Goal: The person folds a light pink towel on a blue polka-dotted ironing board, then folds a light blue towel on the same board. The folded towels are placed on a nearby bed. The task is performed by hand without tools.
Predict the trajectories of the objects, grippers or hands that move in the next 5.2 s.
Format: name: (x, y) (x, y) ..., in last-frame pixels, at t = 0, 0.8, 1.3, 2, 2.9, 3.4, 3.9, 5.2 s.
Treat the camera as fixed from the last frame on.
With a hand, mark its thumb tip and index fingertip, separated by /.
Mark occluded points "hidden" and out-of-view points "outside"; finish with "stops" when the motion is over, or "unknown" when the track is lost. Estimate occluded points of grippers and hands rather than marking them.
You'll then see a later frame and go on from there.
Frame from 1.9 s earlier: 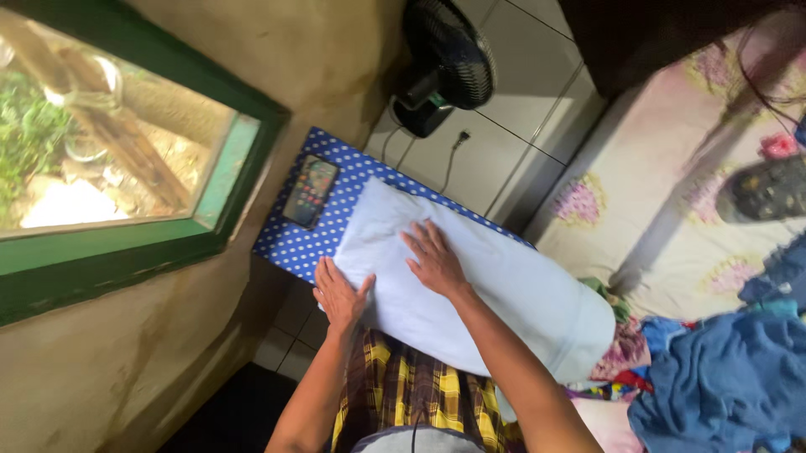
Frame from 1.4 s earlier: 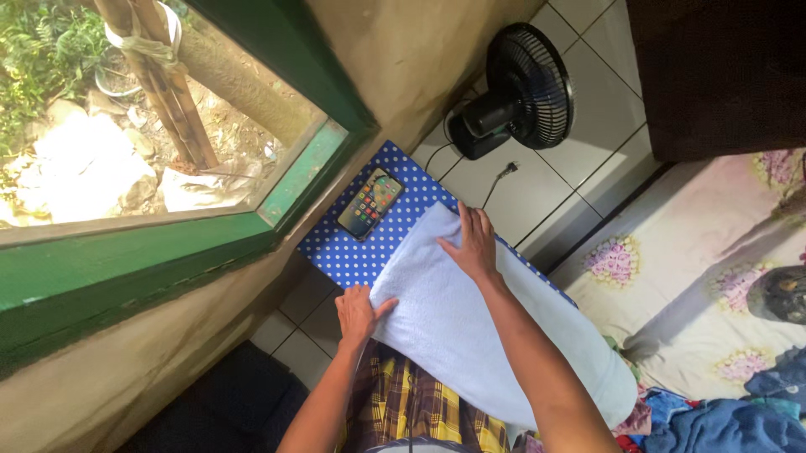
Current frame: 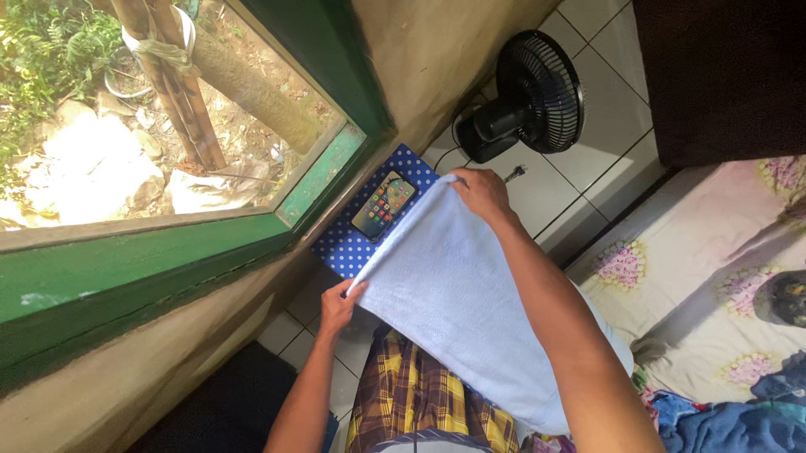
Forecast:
light blue towel: (479, 308) (490, 306) (478, 308) (491, 321) (497, 325) (519, 348) (498, 326) (496, 330)
left hand: (365, 284)/(362, 280) (398, 315)/(386, 316) (459, 369)/(446, 375) outside/(531, 415) (539, 424)/(529, 411) (551, 451)/(542, 420) (543, 419)/(530, 407) (528, 439)/(534, 414)
right hand: (450, 183)/(450, 176) (558, 403)/(578, 393) (546, 431)/(555, 430) (537, 436)/(533, 432) (525, 425)/(526, 429) (528, 443)/(543, 431) (532, 413)/(545, 421) (546, 422)/(547, 412)

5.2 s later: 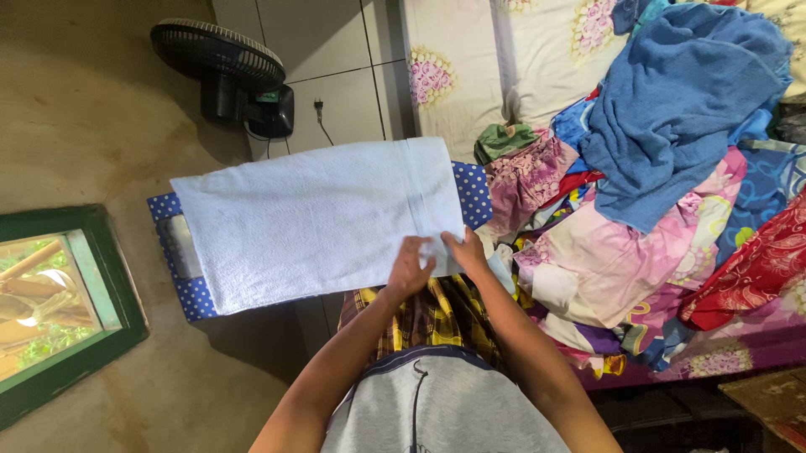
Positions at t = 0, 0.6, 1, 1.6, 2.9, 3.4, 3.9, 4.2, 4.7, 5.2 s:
light blue towel: (325, 224) (306, 231) (300, 231) (299, 231) (299, 226) (302, 225) (301, 228) (319, 227) (336, 223) (325, 214)
left hand: (435, 260)/(429, 240) (382, 215)/(394, 212) (371, 228)/(359, 215) (339, 196)/(334, 197) (359, 271)/(340, 228) (361, 264)/(332, 230) (346, 254)/(335, 230) (362, 247)/(356, 227) (375, 246)/(353, 231) (345, 254)/(332, 241)
right hand: (443, 234)/(451, 226) (396, 253)/(391, 220) (362, 264)/(363, 239) (341, 272)/(335, 234) (377, 210)/(395, 183) (368, 214)/(385, 199) (354, 221)/(369, 202) (367, 219)/(381, 201) (407, 208)/(430, 189) (357, 244)/(353, 208)

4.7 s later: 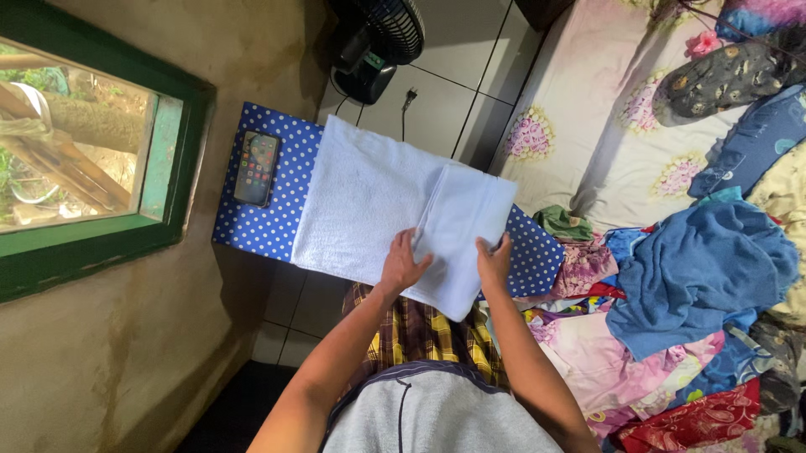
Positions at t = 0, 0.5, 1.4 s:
light blue towel: (401, 214) (403, 203) (432, 217)
left hand: (432, 256)/(412, 229) (401, 249)/(394, 230) (381, 227)/(358, 189)
right hand: (476, 237)/(501, 230) (418, 245)/(437, 213) (543, 251)/(545, 248)

